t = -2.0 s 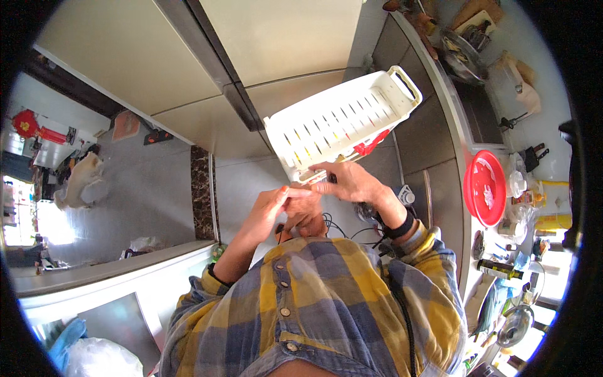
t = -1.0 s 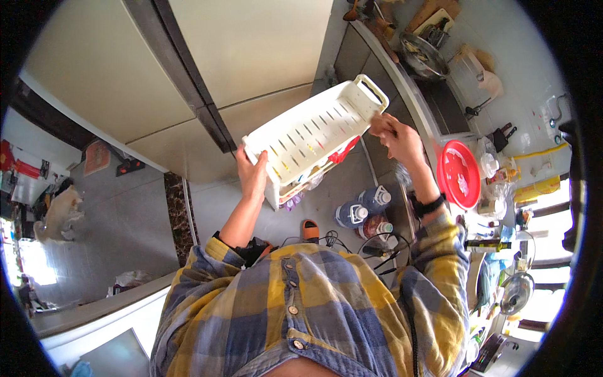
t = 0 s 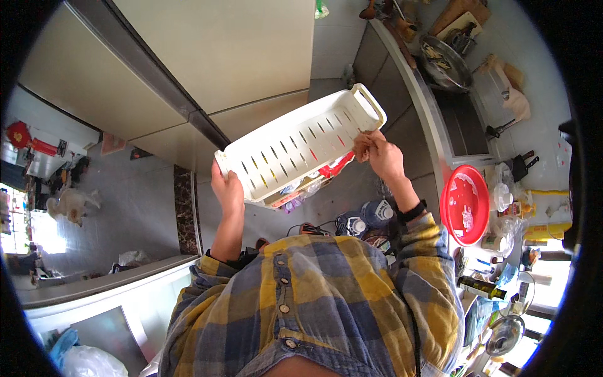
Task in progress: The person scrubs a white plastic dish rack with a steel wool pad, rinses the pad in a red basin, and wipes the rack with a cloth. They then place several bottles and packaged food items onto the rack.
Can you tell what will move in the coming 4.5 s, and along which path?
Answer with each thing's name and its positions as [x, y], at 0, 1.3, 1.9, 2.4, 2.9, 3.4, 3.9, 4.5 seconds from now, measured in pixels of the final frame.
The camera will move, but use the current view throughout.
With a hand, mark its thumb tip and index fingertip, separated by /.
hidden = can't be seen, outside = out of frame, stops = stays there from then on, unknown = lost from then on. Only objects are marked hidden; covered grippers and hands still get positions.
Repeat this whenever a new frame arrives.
white plastic tiered rack: [300, 149] [280, 161] [281, 161] [272, 164] stops
brown cloth and steel wool pad: [366, 148] [365, 128] [361, 181] [363, 241] [394, 289] [403, 290] [388, 237] [343, 244]
dark glass oil bottle: [481, 287] [481, 287] [481, 287] [481, 287] [481, 287] [481, 287] [481, 287] [483, 274]
left hand: [232, 172]/[221, 154] [212, 167]/[204, 155] [206, 165]/[199, 154] [233, 180]/[222, 152] [405, 252]/[410, 249] [418, 290]/[423, 278] [397, 235]/[400, 224] [351, 235]/[347, 225]
right hand: [372, 145]/[370, 141] [365, 124]/[367, 126] [365, 181]/[370, 182] [370, 246]/[372, 239] [404, 283]/[407, 269] [441, 270]/[443, 252] [509, 275]/[518, 270] [505, 270]/[507, 268]

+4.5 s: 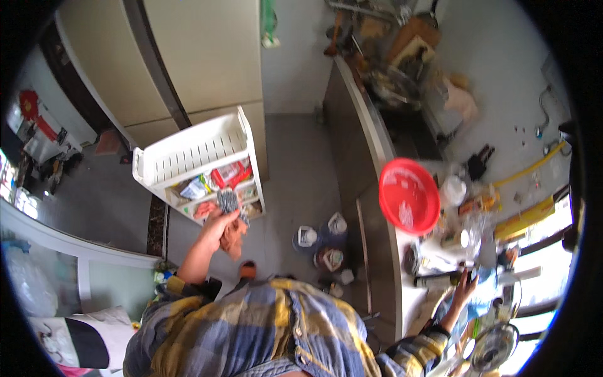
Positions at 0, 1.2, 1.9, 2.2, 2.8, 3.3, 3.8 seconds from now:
brown cloth and steel wool pad: [232, 221] [128, 223] [130, 227] [144, 221] [212, 215] [259, 227] [255, 228]
dark glass oil bottle: [441, 280] [147, 137] [140, 145] stops
left hand: [236, 211]/[237, 205] [127, 212]/[131, 210] [131, 216]/[134, 213] [149, 214]/[154, 213] [219, 211]/[222, 212] [264, 224]/[263, 224] [259, 225]/[259, 225]
right hand: [466, 270]/[470, 269] [132, 119]/[144, 112] [121, 132]/[133, 117] [150, 125]/[159, 117] [378, 237]/[373, 240] [454, 242]/[467, 245] [455, 237]/[466, 236]

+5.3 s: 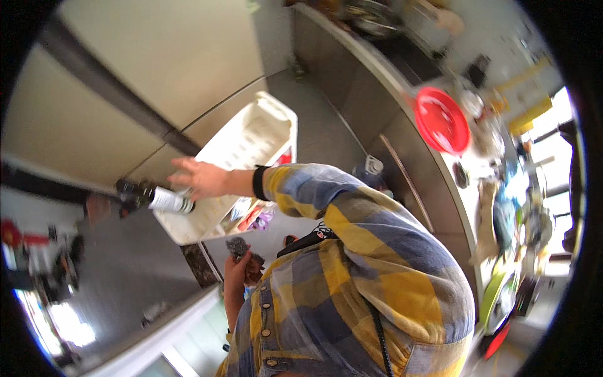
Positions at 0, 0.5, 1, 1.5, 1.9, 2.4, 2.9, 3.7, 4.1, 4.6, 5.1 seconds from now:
brown cloth and steel wool pad: [246, 260] [285, 222] [338, 208] [344, 207] [332, 214] [279, 236] [250, 256] [259, 238] [294, 215] [326, 204] [335, 202]
clear bottle with blue label: [486, 171] [486, 171] [486, 171] [484, 172] [499, 153] [317, 115] [193, 155] [192, 160] stops
left hand: [249, 252]/[249, 247] [290, 216]/[291, 214] [345, 206]/[343, 206] [351, 204]/[347, 207] [339, 209]/[337, 207] [287, 233]/[284, 233] [255, 252]/[253, 250] [265, 235]/[264, 236] [301, 211]/[301, 210] [330, 199]/[326, 201] [340, 197]/[337, 196]
right hand: [192, 198]/[172, 179] [421, 105]/[417, 102] [476, 165]/[480, 184] [474, 172]/[472, 175] [482, 168]/[479, 161] [319, 139]/[312, 109] [212, 170]/[200, 143] [248, 145]/[240, 120] [450, 88]/[453, 84] [475, 113]/[466, 120] [472, 111]/[467, 115]

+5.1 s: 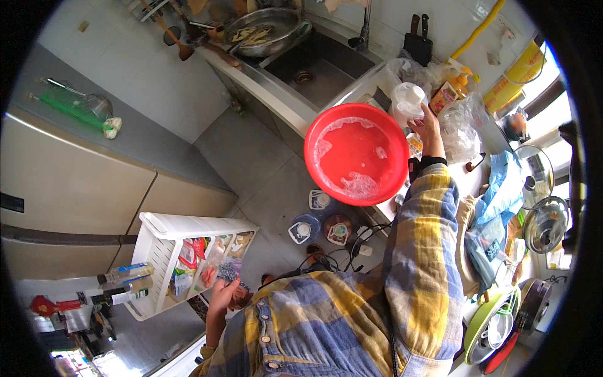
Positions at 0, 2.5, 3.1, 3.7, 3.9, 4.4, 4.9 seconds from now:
brown cloth and steel wool pad: [234, 284] [198, 314] [221, 286] [241, 280] [242, 281] [238, 289] [225, 295]
translucent plastic tub with white lid: [408, 104] [139, 255] stops
sauce pouch with yellow spout: [414, 145] [414, 145] [414, 145] [417, 151] [414, 149] [441, 138] [267, 174]
left hand: [236, 279]/[237, 276] [198, 312]/[201, 311] [226, 284]/[226, 283] [246, 278]/[244, 281] [248, 278]/[244, 282] [242, 285]/[242, 287] [228, 293]/[228, 291]
right hand: [422, 103]/[420, 108] [141, 243]/[151, 232] [424, 160]/[422, 158] [421, 149]/[424, 156] [423, 148]/[424, 155] [451, 139]/[452, 140] [294, 170]/[293, 165]

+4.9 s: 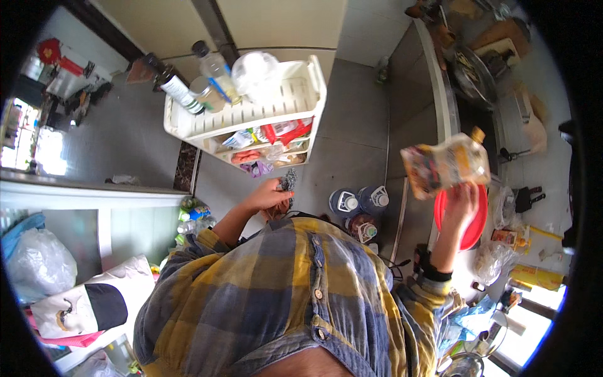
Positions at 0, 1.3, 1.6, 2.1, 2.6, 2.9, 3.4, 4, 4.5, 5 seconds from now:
brown cloth and steel wool pad: [284, 191] [221, 184] [218, 186] [224, 185] [219, 189] [215, 208] [229, 225] [230, 211] [217, 215] [207, 226]
sauce pouch with yellow spout: [447, 165] [285, 69] [288, 66] [281, 67] [276, 67] stops
red and white spouted pouch: [286, 130] [286, 130] [286, 130] [286, 130] [286, 130] [288, 134] [291, 142] [322, 167] [310, 80] [305, 70]
left hand: [291, 194]/[289, 191] [226, 187]/[226, 184] [224, 187]/[224, 186] [230, 187]/[231, 182] [225, 188]/[225, 188] [221, 206]/[220, 206] [234, 224]/[232, 219] [236, 212]/[236, 208] [221, 214]/[221, 211] [210, 223]/[210, 222]
right hand: [467, 185]/[468, 182] [318, 80]/[324, 78] [320, 78]/[328, 74] [316, 84]/[333, 73] [330, 123]/[329, 130] [304, 121]/[307, 128] [306, 141]/[304, 143] [331, 163]/[337, 168] [327, 89]/[329, 97] [313, 79]/[321, 82]

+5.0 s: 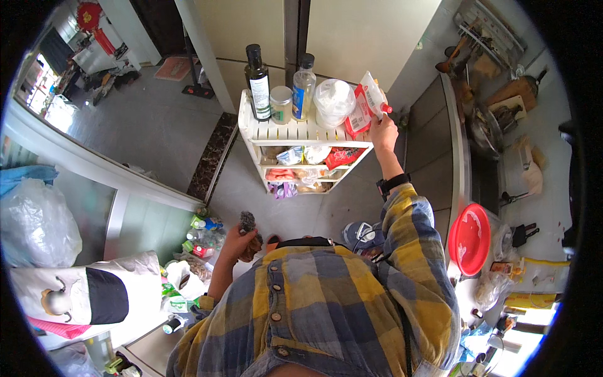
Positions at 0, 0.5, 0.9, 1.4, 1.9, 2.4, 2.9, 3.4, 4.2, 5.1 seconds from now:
brown cloth and steel wool pad: [250, 233] [256, 227] [254, 229] [258, 225] [261, 225] [264, 226] [264, 227] [262, 229] [266, 223] [265, 224]
sauce pouch with yellow spout: [375, 101] [375, 101] [375, 101] [375, 101] [375, 101] [373, 112] [402, 102] [372, 119] [370, 114] [359, 123]
left hand: [255, 230]/[253, 230] [263, 226]/[262, 226] [261, 227]/[259, 227] [264, 223]/[261, 224] [268, 223]/[265, 224] [269, 225]/[266, 225] [271, 225]/[268, 226] [269, 227]/[266, 226] [273, 224]/[270, 223] [271, 223]/[269, 222]
right hand: [374, 116]/[378, 120] [367, 113]/[380, 104] [375, 115]/[382, 110] [380, 109]/[389, 105] [401, 78]/[396, 74] [381, 108]/[382, 101] [423, 81]/[411, 81] [380, 100]/[374, 101] [368, 101]/[370, 92] [388, 109]/[386, 107]

